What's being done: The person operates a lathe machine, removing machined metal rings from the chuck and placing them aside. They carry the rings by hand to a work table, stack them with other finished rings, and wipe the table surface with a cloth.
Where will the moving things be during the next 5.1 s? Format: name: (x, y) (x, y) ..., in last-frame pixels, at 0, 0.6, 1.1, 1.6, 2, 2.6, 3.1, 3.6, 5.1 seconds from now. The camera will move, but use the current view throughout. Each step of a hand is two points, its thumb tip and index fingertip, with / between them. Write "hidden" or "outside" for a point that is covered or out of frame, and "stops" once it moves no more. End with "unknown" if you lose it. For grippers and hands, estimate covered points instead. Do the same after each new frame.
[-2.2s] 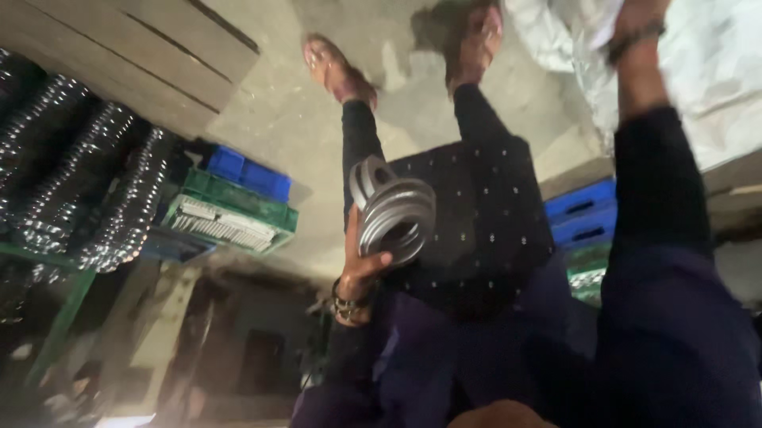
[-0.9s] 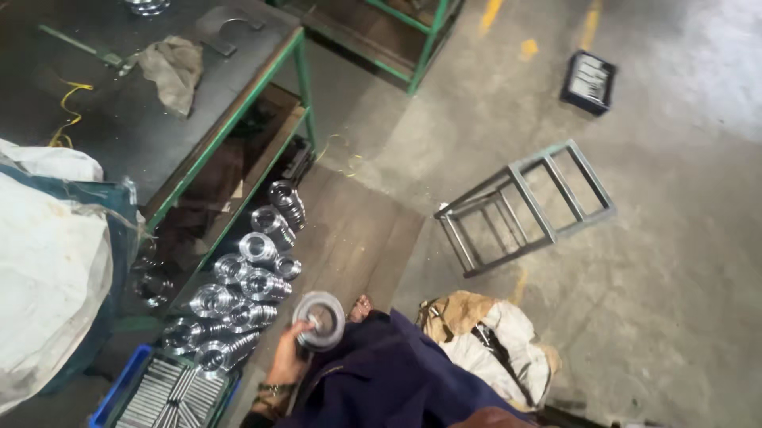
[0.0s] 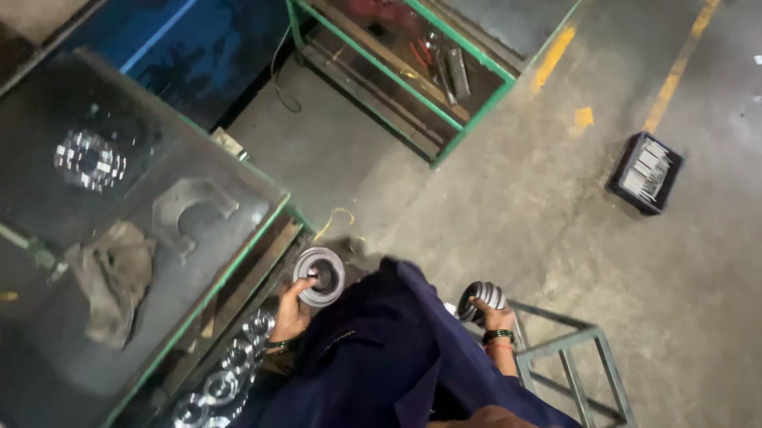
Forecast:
stack of grey metal rings: (318, 276) (333, 145) (329, 52) (343, 11) (344, 16) (363, 8) outside outside outside
stack of grey metal rings: (481, 302) (506, 75) outside outside outside outside stops
left hand: (311, 281)/(314, 272) (322, 172)/(320, 167) (320, 88)/(317, 84) (328, 50)/(328, 48) (330, 54)/(330, 53) (342, 65)/(350, 40) (374, 48)/(392, 28) (450, 13)/(441, 11) (391, 8)/(394, 12)
right hand: (469, 292)/(483, 303) (503, 99)/(511, 101) (510, 10)/(516, 12) outside outside (513, 0)/outside outside (456, 17)/(469, 7) (527, 10)/(528, 9)

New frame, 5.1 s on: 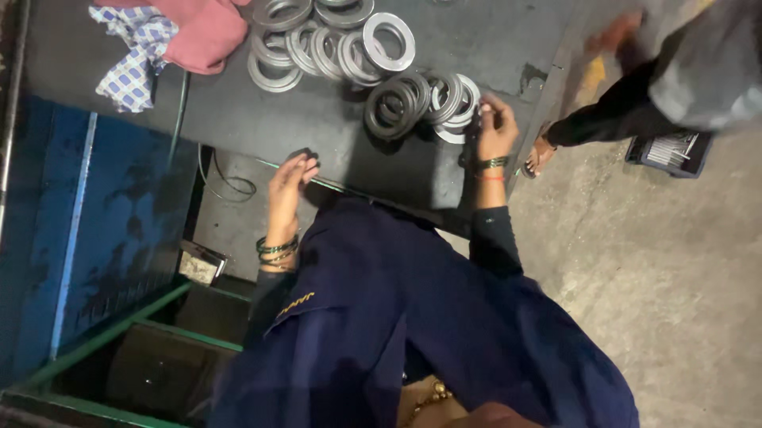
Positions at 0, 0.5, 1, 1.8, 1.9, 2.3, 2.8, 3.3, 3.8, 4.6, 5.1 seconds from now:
flat grey metal ring: (392, 109) (392, 109) (392, 109) (392, 109) (392, 109) (366, 103) (299, 131) (296, 132) (280, 133) (286, 133) (287, 132)
left hand: (302, 162)/(308, 152) (301, 171)/(307, 162) (250, 171)/(253, 163) (220, 237)/(219, 233) (213, 240)/(211, 236) (162, 242)/(159, 236) outside outside outside outside outside
right hand: (486, 97)/(488, 88) (448, 108)/(469, 86) (383, 117)/(379, 99) (377, 109)/(378, 86) (376, 106)/(381, 83) (374, 94)/(385, 75) (321, 124)/(343, 90) (313, 110)/(341, 81) (304, 97)/(330, 71) stops

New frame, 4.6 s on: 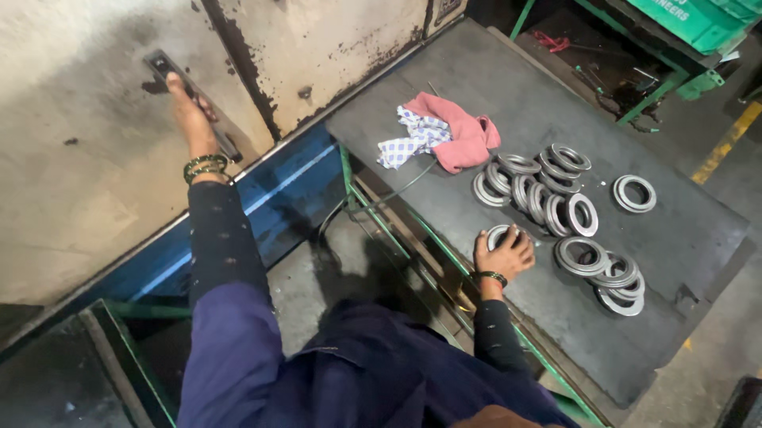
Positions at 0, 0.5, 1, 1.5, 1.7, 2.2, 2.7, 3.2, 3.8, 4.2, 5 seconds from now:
cream sliding lathe door with handle: (107, 137) (107, 137) (107, 137) (107, 137) (107, 137) (107, 137) (107, 137) (107, 137) (107, 137) (107, 137) (125, 144)
left hand: (160, 57)/(196, 87) (152, 52)/(190, 83) (157, 57)/(194, 91) (165, 62)/(202, 97) (166, 63)/(204, 99) (169, 67)/(205, 101) (172, 69)/(207, 104) (171, 68)/(204, 103) (172, 70)/(206, 104) (175, 70)/(207, 104) (203, 84)/(229, 112)
right hand: (484, 228)/(515, 220) (482, 228)/(514, 220) (485, 229)/(515, 221) (487, 229)/(517, 221) (487, 229)/(518, 222) (489, 230)/(519, 222) (492, 229)/(520, 223) (492, 230)/(520, 224) (492, 230)/(522, 224) (494, 229)/(519, 235) (497, 232)/(523, 234)

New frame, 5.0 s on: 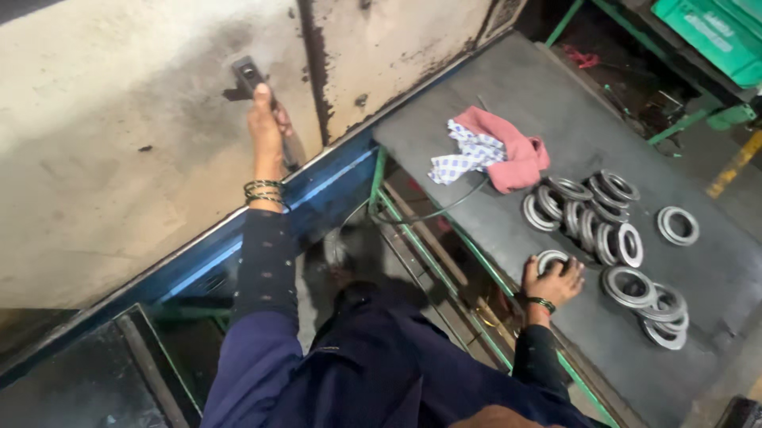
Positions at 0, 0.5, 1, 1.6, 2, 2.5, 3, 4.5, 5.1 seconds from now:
flat grey metal ring: (552, 266) (485, 240) (291, 177) (291, 183) (311, 189) (239, 148) (34, 50) (42, 48) hidden
shiny machined metal ring: hidden hidden hidden (32, 51) (74, 68) (135, 227) outside outside (20, 341)
cream sliding lathe door with handle: (173, 140) (110, 151) outside outside outside outside outside outside outside
left hand: (258, 82)/(278, 112) (253, 140)/(270, 169) outside/(37, 329) (92, 97)/(67, 76) (132, 82)/(125, 82) (140, 221)/(135, 221) outside outside outside
right hand: (533, 250)/(560, 254) (501, 228)/(489, 229) (315, 174)/(297, 163) (303, 183)/(295, 179) (322, 188)/(315, 184) (255, 150)/(245, 139) (60, 84)/(52, 60) (1, 12)/(33, 41) (228, 98)/(222, 72)

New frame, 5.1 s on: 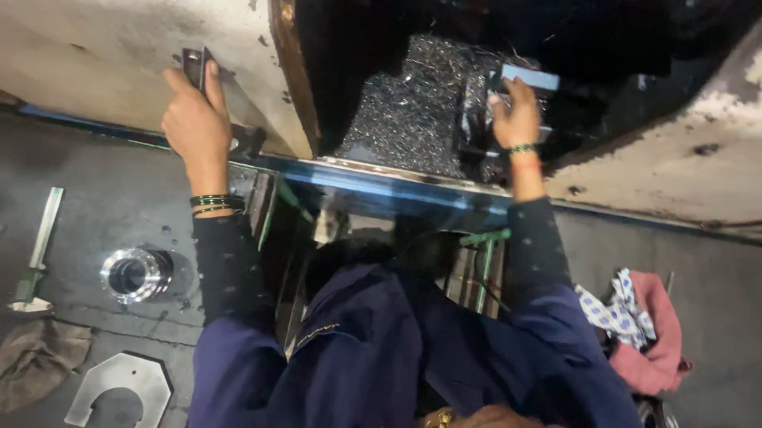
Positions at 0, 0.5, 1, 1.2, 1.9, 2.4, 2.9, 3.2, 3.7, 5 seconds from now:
shiny machined metal ring: (221, 143) hidden hidden hidden hidden (114, 278) (123, 276) (124, 276) (128, 287) (128, 287)
cream sliding lathe door with handle: (113, 62) (294, 43) (413, 71) (395, 74) (411, 104) stops
pink and blue-checked cloth bundle: (635, 327) (635, 327) (635, 327) (635, 327) (635, 327) (635, 327) (635, 327) (635, 327) (635, 327) (496, 308)
left hand: (214, 67)/(180, 77) (407, 112)/(369, 107) (525, 138)/(496, 139) (521, 135)/(494, 136) (309, 204)/(294, 206) (178, 249)/(158, 246) (196, 251)/(183, 256) (200, 257)/(190, 262) (223, 242)/(186, 230) (508, 312)/(515, 328)
right hand: (489, 90)/(507, 67) outside unknown

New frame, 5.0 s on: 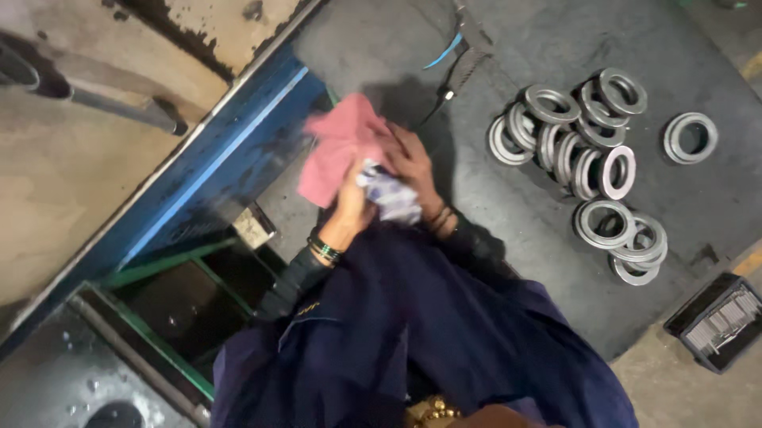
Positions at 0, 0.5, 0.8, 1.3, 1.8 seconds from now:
pink and blue-checked cloth bundle: (361, 160) (405, 176) (514, 61) (474, 76) (474, 76)
left hand: (362, 156)/(384, 158) (414, 218)/(412, 200) (292, 233)/(290, 221) (176, 198)/(157, 184) (77, 88)/(131, 68)
right hand: (380, 154)/(376, 129) (430, 154)/(405, 145) (551, 45)/(549, 25) (490, 118)/(510, 101) (440, 255)/(440, 247)

